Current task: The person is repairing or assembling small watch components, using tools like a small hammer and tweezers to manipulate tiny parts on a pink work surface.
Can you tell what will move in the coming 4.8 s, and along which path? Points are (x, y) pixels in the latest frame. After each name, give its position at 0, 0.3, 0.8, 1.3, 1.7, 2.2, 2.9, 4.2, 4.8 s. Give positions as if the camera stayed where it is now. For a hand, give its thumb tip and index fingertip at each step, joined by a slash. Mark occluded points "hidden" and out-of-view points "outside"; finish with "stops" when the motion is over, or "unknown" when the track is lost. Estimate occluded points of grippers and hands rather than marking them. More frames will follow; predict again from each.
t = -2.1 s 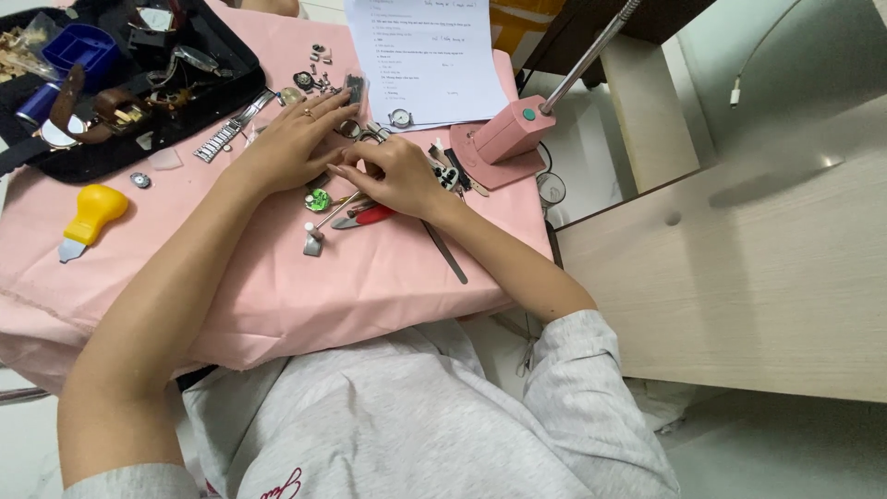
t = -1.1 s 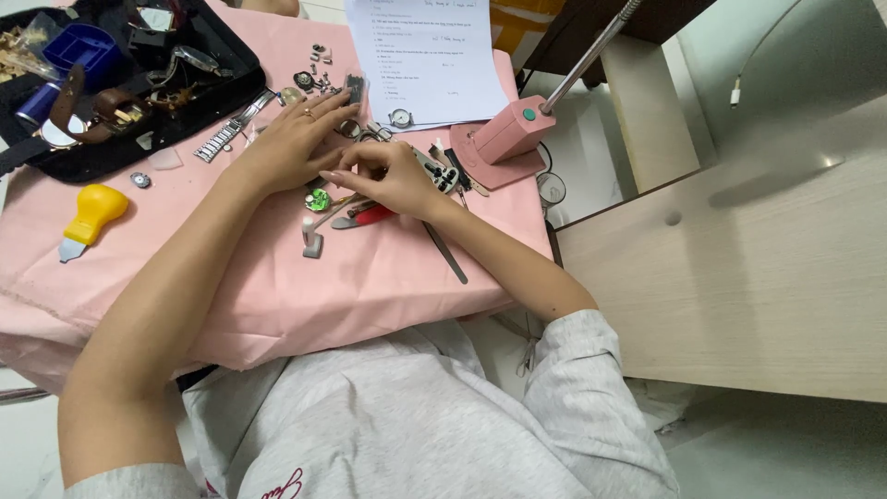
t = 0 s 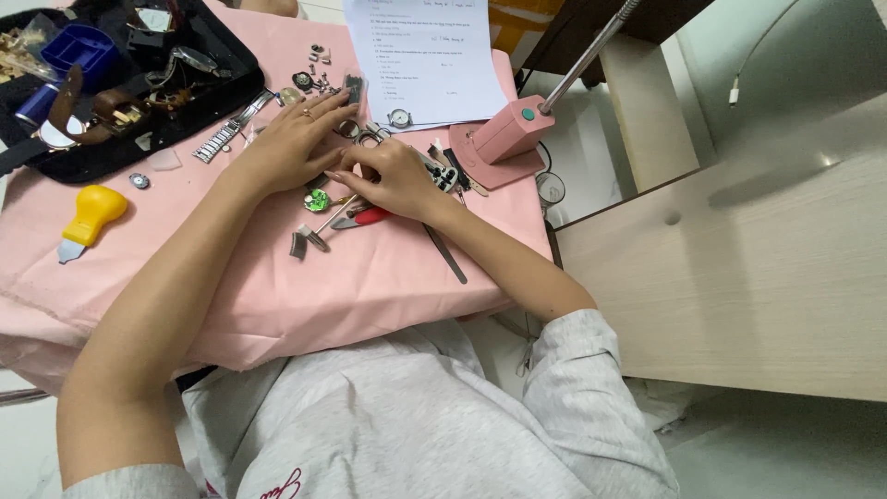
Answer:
small metal hammer with white tip: (334, 218) (334, 219) (334, 219) (334, 219) (334, 219) (338, 187) (384, 75) (361, 98) (363, 95)
left hand: (338, 154)/(352, 107) (337, 155)/(353, 108) (338, 154)/(353, 107) (338, 154)/(353, 107) (337, 158)/(353, 108) (340, 147)/(351, 104) (356, 140)/(352, 66) (331, 115)/(351, 90) (329, 112)/(350, 70)
right hand: (338, 173)/(347, 179) (337, 176)/(348, 180) (336, 176)/(348, 180) (337, 176)/(348, 180) (336, 177)/(347, 179) (342, 151)/(353, 155) (406, 82)/(410, 90) (385, 98)/(393, 105) (379, 105)/(389, 102)

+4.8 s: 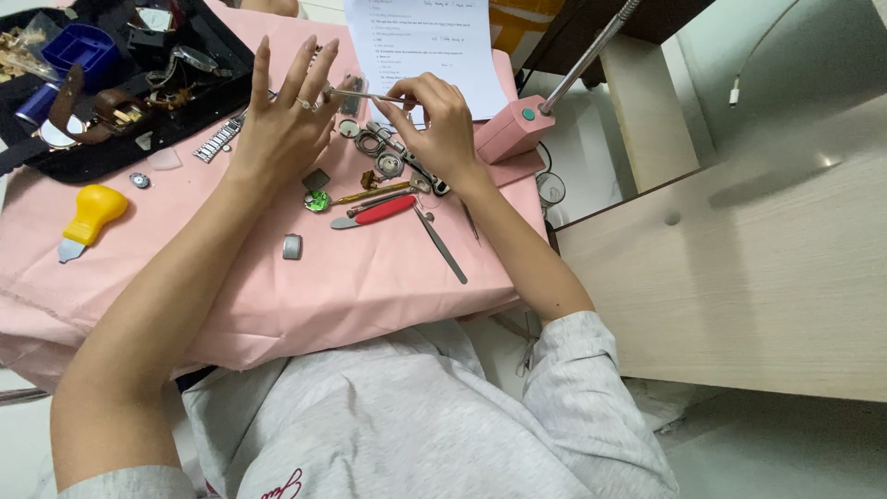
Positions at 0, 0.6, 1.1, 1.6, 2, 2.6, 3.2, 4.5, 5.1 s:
small metal hammer with white tip: (363, 94) (361, 100) (358, 104) (360, 101) (360, 104) (360, 105) (355, 108) (346, 112) (346, 109)
left hand: (329, 111)/(350, 69) (324, 98)/(323, 91) (316, 100)/(317, 103) (326, 100)/(324, 93) (317, 99)/(333, 78) (322, 98)/(327, 83) (318, 93)/(334, 74) (316, 89)/(340, 43) (330, 101)/(343, 46)
right hand: (379, 104)/(390, 101) (380, 108)/(389, 105) (377, 111)/(388, 109) (382, 110)/(390, 112) (375, 111)/(390, 116) (375, 113)/(392, 117) (376, 116)/(387, 126) (362, 125)/(369, 145) (363, 127)/(371, 139)

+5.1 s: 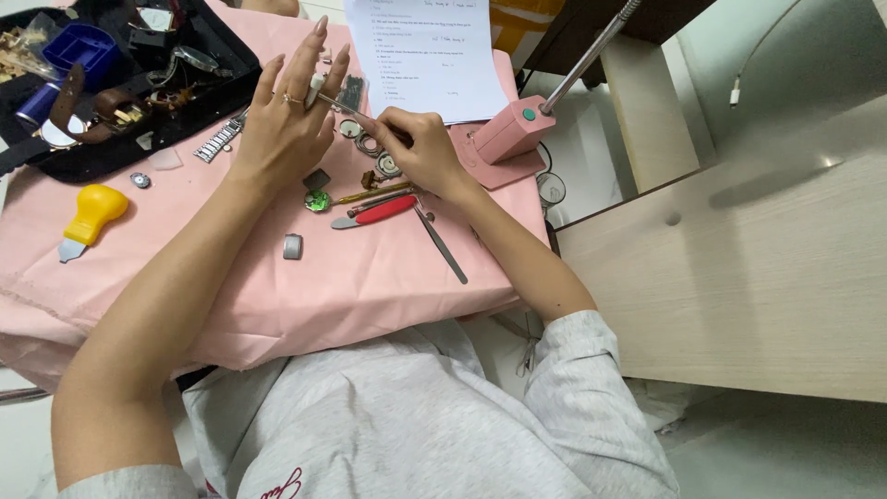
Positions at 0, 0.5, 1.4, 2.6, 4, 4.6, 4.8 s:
small metal hammer with white tip: (346, 109) (330, 145) (339, 127) (338, 125) (419, 118) (393, 143) (391, 143)
left hand: (331, 102)/(343, 46) (317, 101)/(354, 63) (315, 92)/(364, 67) (328, 114)/(345, 81) (356, 115)/(385, 104) (357, 125)/(385, 98) (354, 130)/(385, 101)
right hand: (364, 127)/(371, 139) (354, 151)/(367, 160) (364, 143)/(366, 155) (363, 143)/(364, 152) (387, 119)/(387, 115) (362, 142)/(361, 138) (362, 142)/(360, 139)

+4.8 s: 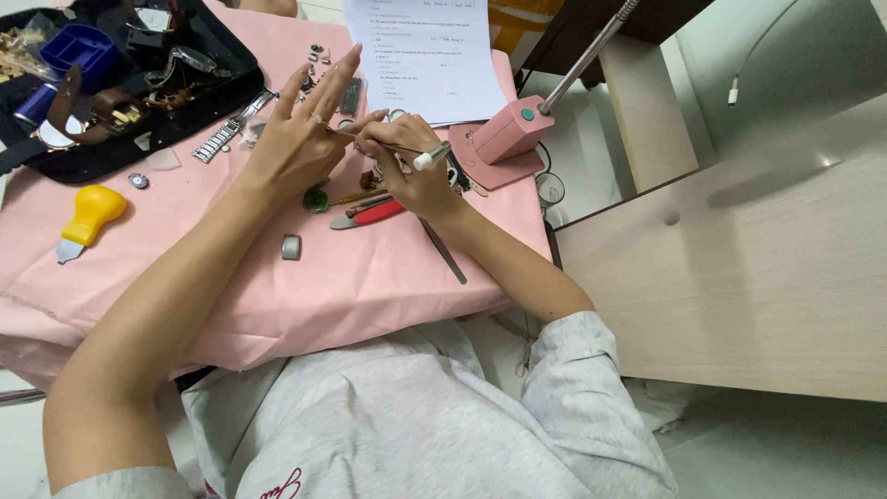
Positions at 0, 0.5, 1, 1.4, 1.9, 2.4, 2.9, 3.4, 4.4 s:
small metal hammer with white tip: (391, 144) (403, 142) (411, 147) (394, 142) (408, 148) (395, 148) (398, 148) stops
left hand: (355, 131)/(385, 102) (355, 121)/(383, 101) (357, 127)/(392, 99) (347, 129)/(385, 98) (369, 141)/(398, 106) (373, 143)/(402, 101) (352, 121)/(386, 97) (373, 143)/(400, 110) (356, 165)/(372, 174)
right hand: (362, 143)/(361, 140) (375, 140)/(375, 141) (382, 142)/(381, 141) (373, 144)/(366, 139) (377, 143)/(371, 140) (369, 146)/(364, 141) (374, 144)/(366, 146) (374, 147)/(370, 155) (376, 139)/(360, 164)

